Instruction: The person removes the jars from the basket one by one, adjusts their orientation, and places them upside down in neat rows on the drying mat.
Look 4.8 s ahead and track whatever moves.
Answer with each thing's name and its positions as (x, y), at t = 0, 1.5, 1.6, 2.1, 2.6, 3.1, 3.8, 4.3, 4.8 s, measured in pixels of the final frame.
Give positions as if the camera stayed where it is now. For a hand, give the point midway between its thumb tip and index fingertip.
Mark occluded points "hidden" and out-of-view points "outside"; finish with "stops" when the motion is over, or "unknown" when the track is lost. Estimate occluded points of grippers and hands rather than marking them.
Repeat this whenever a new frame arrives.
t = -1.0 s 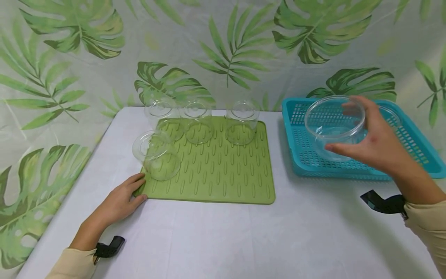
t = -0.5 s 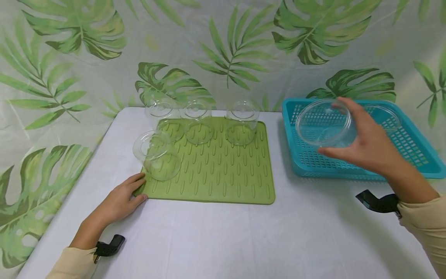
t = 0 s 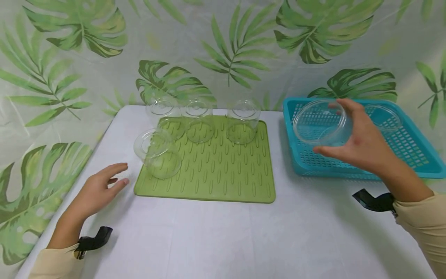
clear plastic jar: (323, 127) (290, 131) (288, 132) (270, 143) (258, 149) (255, 154) (253, 160) (252, 159) (250, 150)
left hand: (134, 172) (223, 134) (227, 135) (245, 141) (251, 149) (247, 152) (245, 160) (231, 155) (225, 144)
right hand: (326, 125) (287, 131) (285, 132) (269, 143) (252, 152) (248, 156) (253, 164) (267, 154) (275, 141)

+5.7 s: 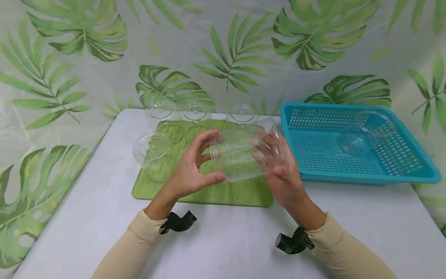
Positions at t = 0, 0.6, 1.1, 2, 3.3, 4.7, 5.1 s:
clear plastic jar: (248, 153) (259, 158) (272, 162) (276, 160) (248, 151) (202, 156) (199, 156)
left hand: (224, 151) (195, 170) (151, 190) (137, 184) (149, 191) stops
right hand: (273, 145) (277, 152) (286, 161) (288, 159) (254, 146) (206, 147) (203, 148)

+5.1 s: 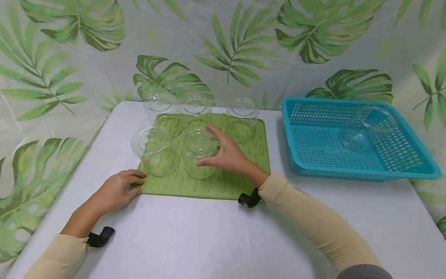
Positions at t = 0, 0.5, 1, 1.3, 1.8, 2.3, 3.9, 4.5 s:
right hand: (204, 143) (203, 142) (204, 143) (205, 143) (222, 142) (262, 137) (391, 106) (381, 117)

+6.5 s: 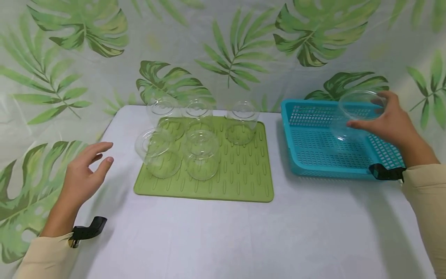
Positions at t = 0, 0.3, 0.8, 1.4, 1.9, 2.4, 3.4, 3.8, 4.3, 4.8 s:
clear plastic jar: (356, 115) (349, 116) (335, 121) (318, 119) (285, 128) (267, 144) (255, 157) (255, 157) (255, 158) (263, 160)
left hand: (117, 152) (119, 143) (140, 131) (164, 131) (209, 133) (234, 146) (253, 155) (253, 156) (248, 155) (244, 154)
right hand: (366, 105) (354, 107) (338, 114) (320, 116) (284, 127) (264, 145) (248, 159) (249, 159) (261, 162) (279, 160)

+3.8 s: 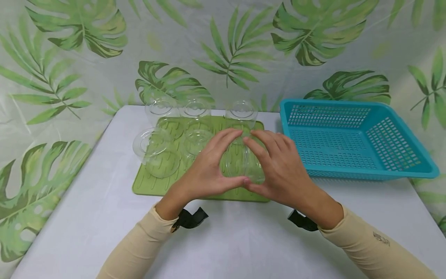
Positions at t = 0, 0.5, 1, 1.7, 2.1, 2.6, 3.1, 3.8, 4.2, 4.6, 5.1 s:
clear plastic jar: (251, 157) (252, 158) (260, 160) (263, 153) (264, 154) (285, 154) (314, 151) (313, 146) (298, 143) (277, 145) (263, 149)
left hand: (249, 156) (244, 155) (240, 154) (239, 146) (239, 149) (210, 162) (107, 152) (143, 177) (151, 180) (154, 183) (154, 183)
right hand: (245, 160) (258, 162) (276, 160) (282, 149) (283, 148) (302, 147) (333, 145) (324, 144) (303, 142) (279, 140) (265, 143)

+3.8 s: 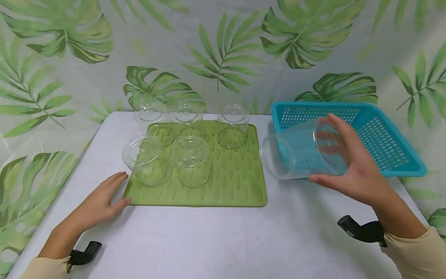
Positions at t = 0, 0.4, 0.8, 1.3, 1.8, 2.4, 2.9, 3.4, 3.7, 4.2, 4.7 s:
clear plastic jar: (305, 150) (290, 147) (269, 149) (256, 153) (246, 157) (241, 159) (238, 161) stops
left hand: (133, 185) (142, 188) (145, 191) stops
right hand: (316, 148) (295, 147) (271, 145) (258, 148) (248, 151) (243, 153) (240, 155) (238, 155) (239, 155) (275, 170) unknown

